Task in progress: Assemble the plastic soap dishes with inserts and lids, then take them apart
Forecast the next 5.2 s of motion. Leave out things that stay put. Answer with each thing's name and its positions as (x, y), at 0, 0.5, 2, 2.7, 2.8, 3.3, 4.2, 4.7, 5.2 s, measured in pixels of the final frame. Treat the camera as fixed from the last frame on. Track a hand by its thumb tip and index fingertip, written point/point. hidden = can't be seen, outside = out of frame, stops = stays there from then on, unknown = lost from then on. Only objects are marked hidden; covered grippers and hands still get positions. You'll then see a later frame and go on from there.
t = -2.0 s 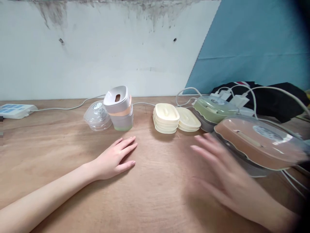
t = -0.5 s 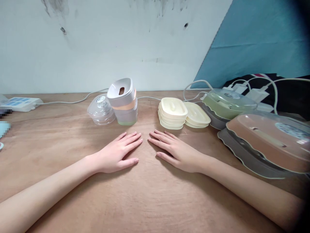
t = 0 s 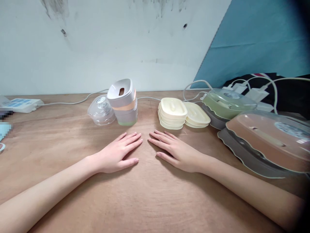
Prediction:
cream soap dish base: (196, 113) (196, 113) (154, 124) (150, 145) stops
right hand: (157, 154)/(147, 140) (197, 124)/(197, 109) (179, 143)/(169, 137) (165, 158)/(158, 131) (165, 158)/(158, 131) (165, 158)/(156, 135) unknown

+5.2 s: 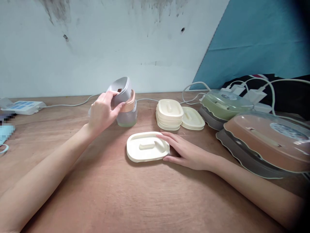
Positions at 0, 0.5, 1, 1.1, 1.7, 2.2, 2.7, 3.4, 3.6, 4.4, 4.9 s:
cream soap dish base: (148, 147) (151, 151) (149, 152) (149, 151) (149, 148) (149, 156) (150, 158) hidden hidden hidden hidden
lavender soap dish insert: (119, 91) (151, 133) (146, 139) (145, 139) (144, 133) (149, 141) (150, 142) stops
clear lid with sticker: (101, 107) (101, 107) (101, 107) (101, 107) (101, 107) (101, 107) (101, 107) (101, 107) (101, 107) (101, 106) (135, 122)
left hand: (122, 103)/(119, 96) (139, 155)/(144, 146) (140, 161)/(139, 143) (139, 158)/(138, 140) (132, 151)/(135, 132) (136, 157)/(144, 145) (139, 159)/(143, 135) (136, 150)/(140, 133) (111, 116)/(105, 98) (107, 112)/(97, 103) (133, 148)/(127, 120)
right hand: (163, 159)/(155, 135) (165, 153)/(164, 121) (167, 145)/(158, 129) (166, 145)/(158, 129) (163, 155)/(162, 121) (165, 156)/(161, 123) (165, 157)/(160, 126) (166, 159)/(159, 129) stops

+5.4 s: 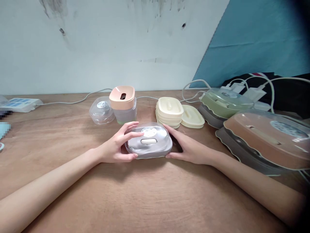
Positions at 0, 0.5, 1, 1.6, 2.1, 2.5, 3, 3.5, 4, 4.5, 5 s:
lavender soap dish insert: (150, 142) (149, 144) (151, 146) (152, 146) (157, 146) (201, 150) (219, 148) stops
clear lid with sticker: (148, 138) (149, 140) (151, 142) (152, 143) (158, 143) (203, 146) (221, 144) stops
left hand: (137, 155)/(147, 135) (137, 156)/(150, 137) (141, 162)/(151, 139) (140, 163)/(151, 142) (142, 156)/(148, 127) (141, 154)/(148, 130) (142, 155)/(147, 137) stops
right hand: (165, 156)/(160, 123) (165, 156)/(160, 122) (166, 159)/(160, 126) (167, 159)/(161, 129) (167, 159)/(152, 146) (194, 154)/(191, 133) (191, 140)/(193, 127) (151, 158)/(145, 139) (152, 158)/(145, 140) (152, 159)/(144, 141) (153, 158)/(146, 143)

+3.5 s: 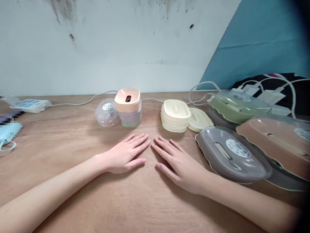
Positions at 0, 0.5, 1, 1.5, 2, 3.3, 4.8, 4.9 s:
cream soap dish base: (200, 120) (200, 120) (200, 120) (200, 120) (200, 120) (193, 117) (150, 151) (150, 151)
stack of cream soap dish bases: (175, 115) (175, 115) (175, 115) (175, 115) (174, 115) (157, 115) stops
left hand: (146, 162)/(151, 142) (146, 161)/(151, 142) (145, 161)/(151, 142) (145, 161)/(151, 143) (147, 161)/(150, 139) (149, 157)/(151, 140) (142, 171)/(147, 135) (142, 171)/(147, 135)
right hand: (156, 163)/(149, 143) (157, 163)/(149, 144) (157, 164)/(149, 144) (158, 163)/(150, 147) (184, 111)/(195, 101) (181, 123)/(183, 118) (161, 165)/(156, 135) (161, 165)/(156, 135)

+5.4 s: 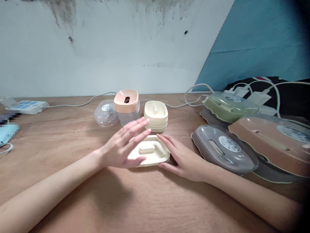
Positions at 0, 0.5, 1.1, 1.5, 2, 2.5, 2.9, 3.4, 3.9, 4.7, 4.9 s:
cream soap dish base: (148, 150) (148, 150) (148, 151) (148, 150) (148, 150) (148, 150) (148, 150) (144, 161) (145, 163) hidden hidden
peach soap dish insert: (126, 101) (127, 100) (127, 100) (126, 98) (150, 113) (139, 126) (140, 129) (143, 145) (143, 147) (147, 144) (147, 144)
left hand: (145, 157)/(154, 129) (127, 101)/(122, 94) (133, 109)/(130, 102) (133, 107)/(130, 98) (136, 143)/(139, 118) (132, 149)/(138, 132) (133, 150)/(139, 136) (133, 157)/(139, 151) (136, 169)/(145, 153) (130, 144)/(135, 130) (129, 139)/(135, 136)
right hand: (160, 163)/(156, 135) (160, 164)/(155, 135) (160, 163)/(156, 136) (159, 163)/(156, 136) (159, 164)/(156, 135) (159, 163)/(155, 135) (159, 164)/(156, 134) (160, 159)/(161, 124) (160, 160)/(156, 132) (161, 159)/(159, 138) (161, 158)/(159, 138)

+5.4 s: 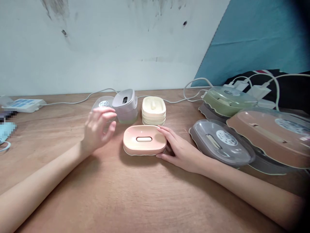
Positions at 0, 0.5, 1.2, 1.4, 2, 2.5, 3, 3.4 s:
clear lid with sticker: (103, 106) (104, 107) (103, 106) (103, 105) (92, 99) (139, 135) (144, 137) (145, 137)
left hand: (115, 122)/(118, 115) (112, 114)/(103, 102) (106, 107)/(99, 101) (107, 107)/(100, 100) (92, 98)/(85, 96) (132, 153)/(140, 126) (133, 151)/(145, 133) (136, 155)/(145, 135)
right hand: (158, 153)/(155, 128) (159, 153)/(156, 129) (159, 154)/(156, 129) (159, 154)/(155, 128) (159, 154)/(155, 128) (158, 154)/(159, 122) (158, 153)/(156, 125) (159, 155)/(160, 131)

